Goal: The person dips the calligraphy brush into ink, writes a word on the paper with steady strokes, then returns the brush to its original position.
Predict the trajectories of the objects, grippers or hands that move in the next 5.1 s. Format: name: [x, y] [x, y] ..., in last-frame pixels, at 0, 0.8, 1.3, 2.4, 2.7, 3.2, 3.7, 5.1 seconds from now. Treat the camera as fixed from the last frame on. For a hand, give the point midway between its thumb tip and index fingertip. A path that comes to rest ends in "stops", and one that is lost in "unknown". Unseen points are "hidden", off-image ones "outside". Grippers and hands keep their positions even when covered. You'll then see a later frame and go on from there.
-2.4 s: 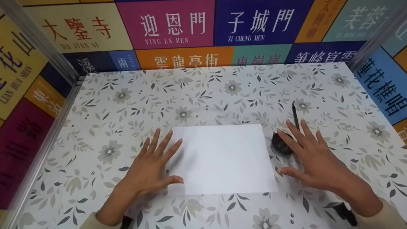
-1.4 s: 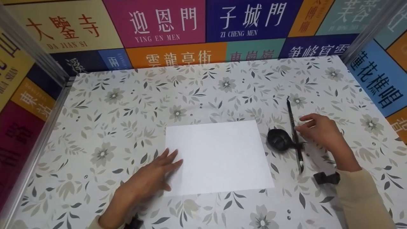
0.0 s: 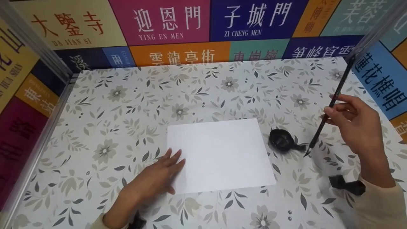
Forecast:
black calligraphy brush: [331, 106] [312, 103] [323, 98] [200, 98] [198, 101] [196, 103] [194, 105] [186, 113]
right hand: [332, 101] [307, 108] [317, 102] [202, 99] [200, 102] [198, 104] [196, 106] [188, 117]

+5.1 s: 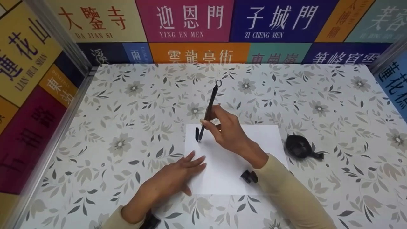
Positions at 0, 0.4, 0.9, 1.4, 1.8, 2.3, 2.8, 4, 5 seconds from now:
black calligraphy brush: [209, 112] [210, 111] [217, 105] [216, 106] [216, 107] [214, 108] [211, 110] [215, 108] [218, 106]
right hand: [207, 116] [209, 115] [215, 107] [215, 106] [214, 108] [211, 110] [211, 113] [215, 110] [218, 106]

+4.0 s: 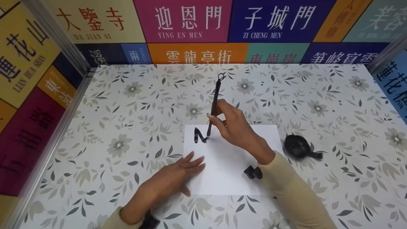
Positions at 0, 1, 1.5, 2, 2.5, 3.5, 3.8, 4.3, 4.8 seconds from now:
black calligraphy brush: [214, 109] [217, 106] [219, 104] [222, 101] [237, 106] [232, 107] [231, 108] stops
right hand: [213, 110] [216, 107] [218, 105] [222, 102] [234, 106] [230, 107] [229, 109] [229, 111] [228, 113]

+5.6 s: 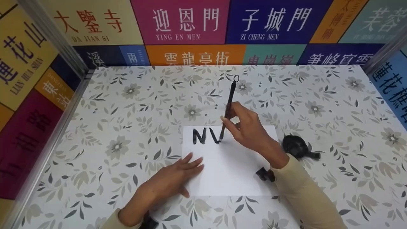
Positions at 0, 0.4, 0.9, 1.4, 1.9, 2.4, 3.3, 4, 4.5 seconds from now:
black calligraphy brush: [228, 111] [229, 109] [231, 107] [234, 106] [235, 104] [236, 103] [255, 104] [253, 106] [252, 107]
right hand: [227, 114] [229, 112] [230, 110] [233, 107] [235, 105] [235, 103] [253, 104] [251, 105] [250, 106]

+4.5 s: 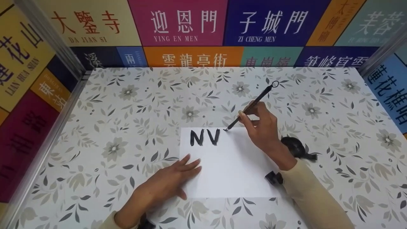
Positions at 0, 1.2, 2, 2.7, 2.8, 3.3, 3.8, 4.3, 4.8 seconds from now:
black calligraphy brush: [249, 108] [245, 112] [239, 118] [263, 105] [264, 105] [258, 111] stops
right hand: [248, 108] [243, 114] [239, 121] [259, 107] [260, 107] [256, 111] [256, 110] [254, 111] [253, 114]

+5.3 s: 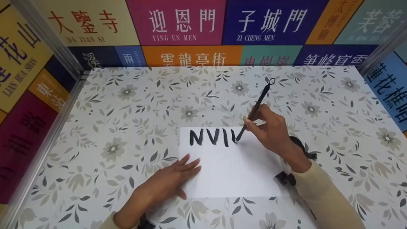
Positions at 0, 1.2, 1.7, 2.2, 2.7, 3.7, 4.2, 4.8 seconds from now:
black calligraphy brush: [253, 113] [260, 107] [258, 108] [258, 107] [257, 108] [254, 112] [250, 115] [246, 118]
right hand: [251, 116] [258, 107] [256, 109] [257, 109] [256, 111] [253, 115] [250, 118] [245, 121]

